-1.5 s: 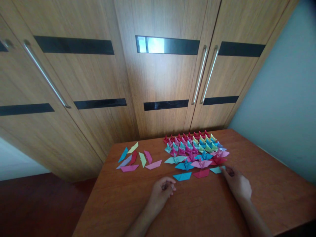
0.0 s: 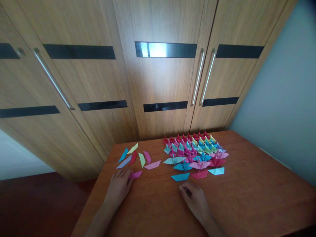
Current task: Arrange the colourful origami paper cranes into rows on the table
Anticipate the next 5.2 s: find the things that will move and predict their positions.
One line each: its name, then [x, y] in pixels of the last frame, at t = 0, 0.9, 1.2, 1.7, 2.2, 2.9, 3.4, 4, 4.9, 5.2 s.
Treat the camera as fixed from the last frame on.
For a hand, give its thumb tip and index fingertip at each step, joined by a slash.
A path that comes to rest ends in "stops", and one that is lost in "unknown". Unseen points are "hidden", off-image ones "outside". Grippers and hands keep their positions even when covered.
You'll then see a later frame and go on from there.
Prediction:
magenta paper boat: [134, 175] [157, 176] [180, 184] [190, 184] [213, 176] [233, 168] stops
light pink paper boat: [153, 165] [153, 165] [153, 165] [153, 165] [153, 165] [153, 165] [153, 165] [154, 165] [157, 170] [157, 171]
left hand: [131, 177]/[133, 175] [155, 179]/[156, 175] [179, 187]/[178, 186] [176, 190]/[176, 192] [161, 182]/[162, 183] [162, 180]/[162, 182] [160, 179]/[161, 180] [151, 169]/[152, 165] [154, 174]/[156, 170] [153, 174]/[157, 171]
right hand: [182, 187]/[181, 192] [181, 186]/[179, 191] [180, 185]/[178, 187] [195, 183]/[192, 183] unknown

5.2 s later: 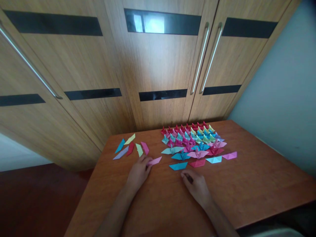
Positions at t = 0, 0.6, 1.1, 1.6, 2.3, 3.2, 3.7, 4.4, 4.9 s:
light pink paper boat: [155, 161] [156, 161] [182, 173] [194, 171] [193, 171] [190, 170] stops
left hand: [150, 165]/[154, 161] [153, 164]/[155, 161] [176, 174]/[179, 173] [177, 178]/[182, 178] [188, 189]/[195, 181] [146, 160]/[148, 155] [142, 154]/[141, 150] [149, 150]/[147, 143] [149, 152]/[152, 146]
right hand: [184, 175]/[181, 176] [185, 175]/[182, 176] [192, 171]/[189, 172] [199, 168]/[200, 176] [199, 170]/[201, 176] [189, 173]/[191, 179] [189, 174]/[191, 181] stops

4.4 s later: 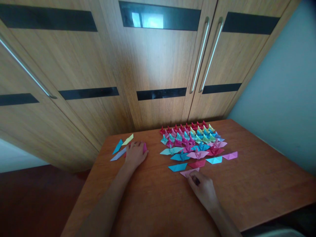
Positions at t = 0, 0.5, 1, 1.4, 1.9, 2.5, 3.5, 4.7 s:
magenta paper boat: [145, 147] [150, 149] [157, 160] [176, 177] [204, 169] [210, 169] stops
lavender paper boat: [118, 154] [118, 154] [118, 154] [118, 154] [118, 154] [118, 154] [120, 154] [134, 149]
left hand: [147, 150]/[145, 144] [147, 153]/[151, 146] [157, 163]/[161, 154] [174, 184]/[179, 175] [170, 183]/[176, 175] [165, 178]/[172, 173] [119, 157]/[118, 153] [132, 157]/[132, 152]
right hand: [189, 176]/[192, 183] [189, 176]/[192, 183] [189, 176]/[191, 183] [182, 176]/[180, 181] [211, 169]/[211, 175] [216, 169]/[218, 171] [182, 179]/[183, 185] [182, 179]/[184, 186]

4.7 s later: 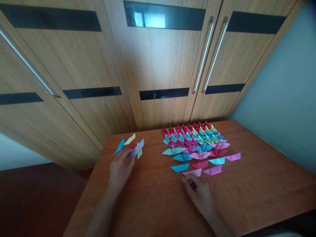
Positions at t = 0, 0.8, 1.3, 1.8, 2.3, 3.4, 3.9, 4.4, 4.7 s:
lavender paper boat: [137, 149] [180, 178] [191, 178] [238, 167] [232, 167] stops
red paper boat: [132, 145] [132, 145] [132, 145] [132, 145] [132, 145] [131, 149] [133, 149] [133, 150] [160, 160]
left hand: [134, 156]/[134, 151] [174, 183]/[176, 176] [175, 182]/[174, 188] [168, 176]/[168, 181] [168, 176]/[168, 181] [134, 151]/[131, 146] [132, 152]/[133, 146] [131, 150]/[132, 147] [156, 160]/[159, 156]
right hand: [185, 179]/[186, 186] [185, 179]/[185, 184] [197, 177]/[195, 182] [244, 168]/[243, 171] [235, 166]/[241, 172] [185, 180]/[188, 188] [186, 181]/[188, 189] [186, 180]/[189, 188] [187, 179]/[188, 186]

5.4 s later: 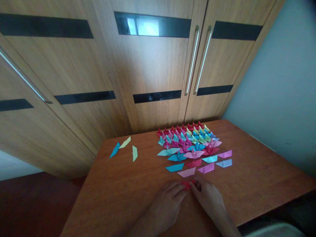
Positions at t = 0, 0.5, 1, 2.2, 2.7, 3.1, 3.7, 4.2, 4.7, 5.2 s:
red paper boat: [187, 185] [186, 183] [184, 182] [178, 185] stops
blue paper boat: [115, 149] [115, 149] [115, 149] [113, 150] [153, 164] [176, 187] [202, 180] [201, 180] stops
left hand: [181, 202]/[191, 193] [179, 201]/[188, 193] [175, 194]/[186, 188] [115, 153]/[111, 153] [152, 170]/[152, 163] [170, 194]/[174, 185] [158, 181]/[162, 175] [158, 180]/[162, 175] [134, 155]/[133, 155] [136, 156]/[135, 154]
right hand: [193, 183]/[195, 189] [192, 181]/[195, 184] [191, 179]/[193, 184] [188, 181]/[188, 186] [185, 180]/[183, 182] [182, 183]/[183, 189] [209, 177]/[211, 183] [209, 177]/[212, 177] [197, 179]/[198, 178] [190, 181]/[190, 181]

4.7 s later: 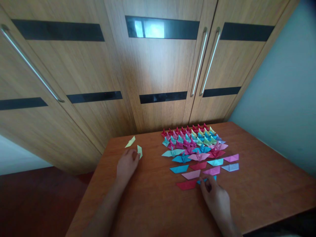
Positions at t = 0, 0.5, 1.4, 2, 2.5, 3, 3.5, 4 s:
light green paper boat: [140, 151] [141, 151] [179, 188] [230, 178] [227, 177] stops
left hand: [139, 154]/[138, 154] [141, 155]/[140, 153] [178, 189]/[177, 194] [168, 181]/[169, 185] [166, 180]/[167, 185] [144, 158]/[146, 157] [131, 147]/[127, 144] [133, 146]/[131, 145]
right hand: [202, 181]/[203, 180] [195, 183]/[194, 183] [183, 185]/[184, 192] [234, 178]/[237, 180] [233, 175]/[237, 174] [206, 174]/[206, 170] [184, 181]/[179, 178] [184, 181]/[178, 178]

